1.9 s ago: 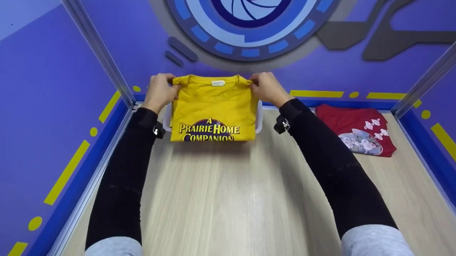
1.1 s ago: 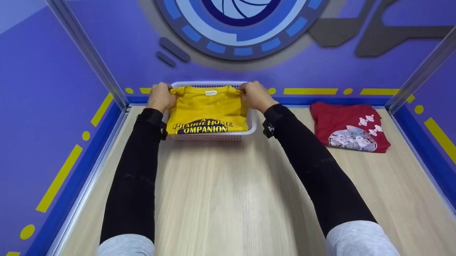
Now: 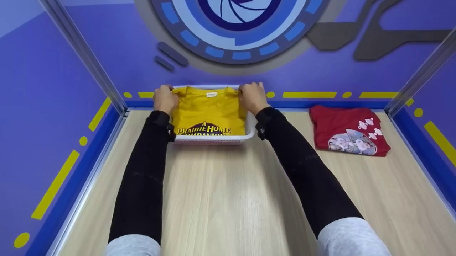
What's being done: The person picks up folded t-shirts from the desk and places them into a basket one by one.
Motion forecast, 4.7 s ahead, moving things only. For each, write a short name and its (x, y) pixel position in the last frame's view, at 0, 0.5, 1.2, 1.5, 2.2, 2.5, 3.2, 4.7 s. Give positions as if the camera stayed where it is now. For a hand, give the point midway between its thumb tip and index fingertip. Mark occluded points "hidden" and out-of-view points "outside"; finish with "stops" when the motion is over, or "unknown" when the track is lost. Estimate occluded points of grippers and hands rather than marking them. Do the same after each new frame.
red folded t-shirt: (349, 130) (349, 130) (349, 130) (349, 130) (349, 130) (349, 130) (349, 130) (296, 129)
left hand: (177, 94) (179, 95) (190, 108) (193, 109) (201, 135) (208, 131) (255, 153) (262, 172)
right hand: (240, 96) (241, 96) (242, 107) (235, 108) (228, 138) (231, 131) (299, 126) (302, 133)

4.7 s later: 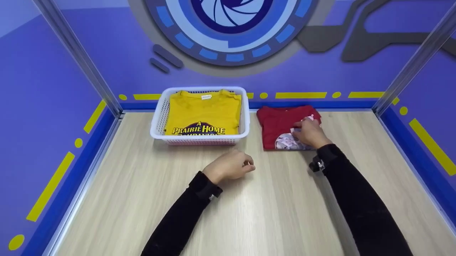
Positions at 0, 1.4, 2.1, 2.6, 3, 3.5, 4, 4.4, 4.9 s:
red folded t-shirt: (289, 128) (275, 137) (274, 152) (272, 164) (269, 173) (264, 177) stops
left hand: (257, 170) (268, 146) (267, 163) (265, 175) (262, 183) (255, 186) (233, 154) (238, 159) (242, 156)
right hand: (295, 132) (286, 136) (283, 151) (281, 162) (280, 169) (277, 171) (292, 148) (288, 153) (288, 153)

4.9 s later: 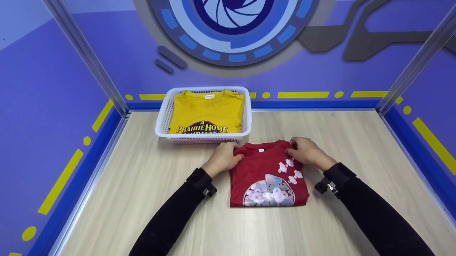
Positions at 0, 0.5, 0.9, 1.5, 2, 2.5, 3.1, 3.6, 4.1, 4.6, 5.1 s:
red folded t-shirt: (267, 174) (266, 169) (256, 143) (227, 125) (200, 116) (196, 109) (201, 107) (204, 108) (207, 110) stops
left hand: (244, 154) (240, 153) (230, 134) (201, 112) (173, 97) (168, 85) (176, 89) (182, 91) (185, 93) (191, 101) (193, 105)
right hand: (290, 152) (291, 143) (289, 126) (263, 107) (234, 97) (228, 85) (231, 87) (233, 91) (235, 96) (232, 96) (231, 106)

